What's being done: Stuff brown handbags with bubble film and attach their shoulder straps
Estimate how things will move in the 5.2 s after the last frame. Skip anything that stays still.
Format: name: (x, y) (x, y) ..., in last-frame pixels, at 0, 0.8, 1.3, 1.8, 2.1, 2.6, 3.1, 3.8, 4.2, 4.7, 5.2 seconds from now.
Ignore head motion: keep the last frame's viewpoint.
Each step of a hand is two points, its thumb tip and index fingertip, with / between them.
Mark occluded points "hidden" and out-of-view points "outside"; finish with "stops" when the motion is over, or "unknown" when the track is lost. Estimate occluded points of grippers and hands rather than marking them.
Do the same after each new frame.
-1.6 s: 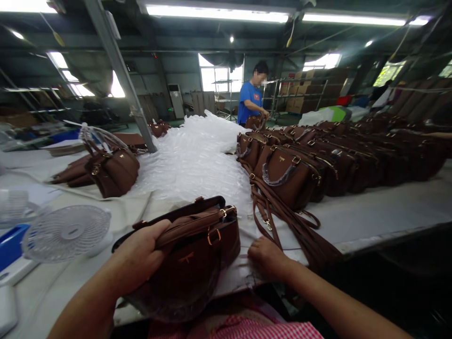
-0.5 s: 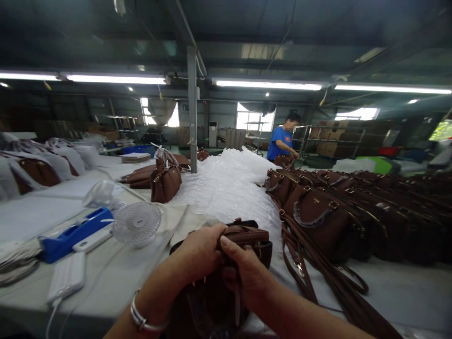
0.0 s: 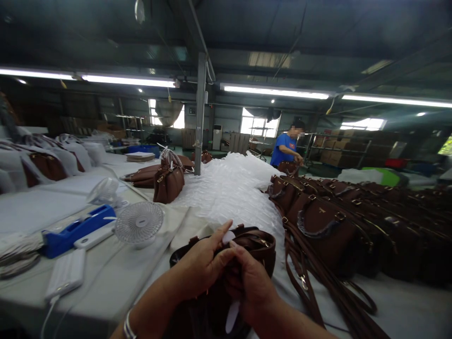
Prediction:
brown handbag: (220, 287) (223, 289) (227, 288) (227, 288) (227, 290) (226, 289) (228, 287) (232, 283) (234, 282) (224, 286) hidden
folded brown shoulder strap: (244, 245) (239, 243) hidden hidden hidden hidden hidden hidden hidden (216, 251) (216, 251)
white serrated plastic tie: (232, 306) (233, 277) (234, 252) (230, 244) (229, 246) (231, 248) (229, 239) (231, 243) (230, 235) (227, 238) (227, 238)
left hand: (233, 247)/(231, 222) (221, 235)/(218, 251) (225, 243)/(224, 257) (223, 238)/(223, 250) (222, 241)/(225, 251) (221, 243)/(222, 255) (224, 243)/(225, 248) (228, 244)/(237, 238) (236, 244)/(239, 254) (204, 224)/(199, 233) unknown
right hand: (232, 243)/(226, 255) (245, 296)/(223, 265) (232, 239)/(228, 242) (230, 238)/(223, 226) (226, 238)/(222, 235) (229, 232)/(230, 239) (228, 217)/(229, 221) (231, 218)/(231, 223) (231, 216)/(230, 220) (254, 327)/(241, 329) unknown

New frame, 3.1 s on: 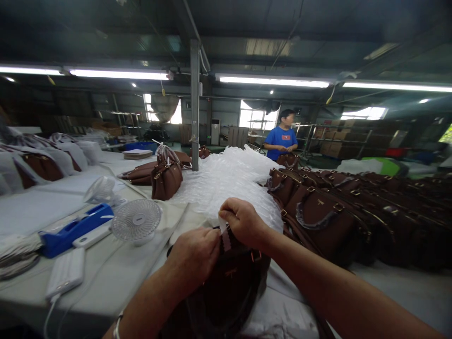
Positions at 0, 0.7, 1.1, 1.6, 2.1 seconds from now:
left hand: (218, 241)/(219, 246) (222, 241)/(231, 235) (230, 241)/(234, 251) (200, 221)/(195, 230) unknown
right hand: (222, 213)/(223, 218) (225, 215)/(225, 219) (226, 212)/(225, 217) (251, 321)/(238, 323) unknown

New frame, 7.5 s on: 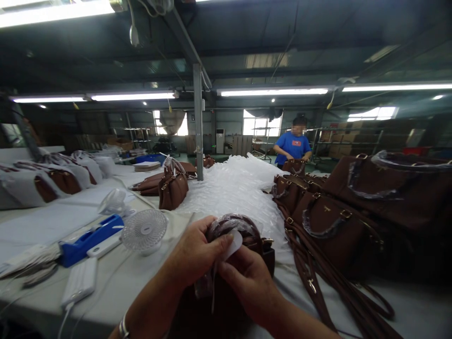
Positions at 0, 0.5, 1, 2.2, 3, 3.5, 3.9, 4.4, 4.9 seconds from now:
brown handbag: (222, 297) (218, 295) (216, 295) (221, 296) (218, 287) (230, 286) stops
white serrated plastic tie: (230, 247) (235, 273) (238, 273) (231, 290) (232, 248) (217, 218) (220, 218) (221, 224) (219, 209)
left hand: (232, 236)/(228, 236) (231, 235)/(228, 233) (233, 235)/(227, 235) (211, 217)/(216, 215) (209, 216)/(209, 235) (212, 218)/(215, 230) (211, 218)/(216, 228) (211, 220)/(217, 229) (214, 222)/(211, 240)
right hand: (218, 267)/(213, 258) (232, 257)/(227, 257) (242, 249)/(227, 269) (224, 235)/(224, 248) (235, 269)/(224, 243) (216, 220)/(209, 209) (213, 214)/(209, 207) (213, 215)/(212, 221) (208, 192)/(208, 197)

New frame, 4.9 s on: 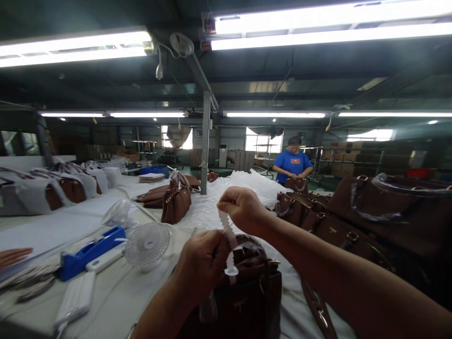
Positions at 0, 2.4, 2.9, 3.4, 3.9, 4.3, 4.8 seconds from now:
brown handbag: (239, 301) (233, 277) (245, 292) stops
white serrated plastic tie: (226, 224) (259, 213) stops
small clear film strip: hidden hidden hidden (278, 306) (267, 319) (250, 315) (252, 293)
right hand: (219, 208)/(219, 213) (254, 282)/(255, 256) (304, 292)/(301, 294) (290, 307)/(288, 314) (283, 298)/(281, 302) (265, 326)/(250, 313) (266, 292)/(255, 292)

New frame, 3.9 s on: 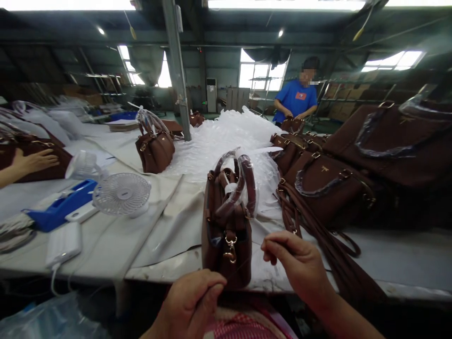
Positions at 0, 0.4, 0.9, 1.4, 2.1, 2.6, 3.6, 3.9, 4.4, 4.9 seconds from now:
small clear film strip: (246, 264) (225, 268) (229, 245) (226, 233) (228, 235) (227, 240) (224, 257) (224, 261) (223, 254) (229, 255)
left hand: (217, 286)/(227, 285) (220, 281)/(226, 291) (218, 256)/(225, 254) (215, 248)/(224, 245) (216, 248)/(224, 244) (220, 248)/(226, 249) (217, 274)/(221, 275) (226, 274)/(232, 274) (205, 275)/(208, 294) (227, 264)/(228, 261)
right hand: (265, 242)/(262, 246) (242, 278)/(224, 271) (246, 243)/(233, 245) (238, 232)/(233, 232) (241, 237)/(238, 236) (239, 243)/(233, 248) (242, 243)/(233, 257) (239, 248)/(229, 262) (246, 241)/(244, 249) (230, 250)/(234, 254)

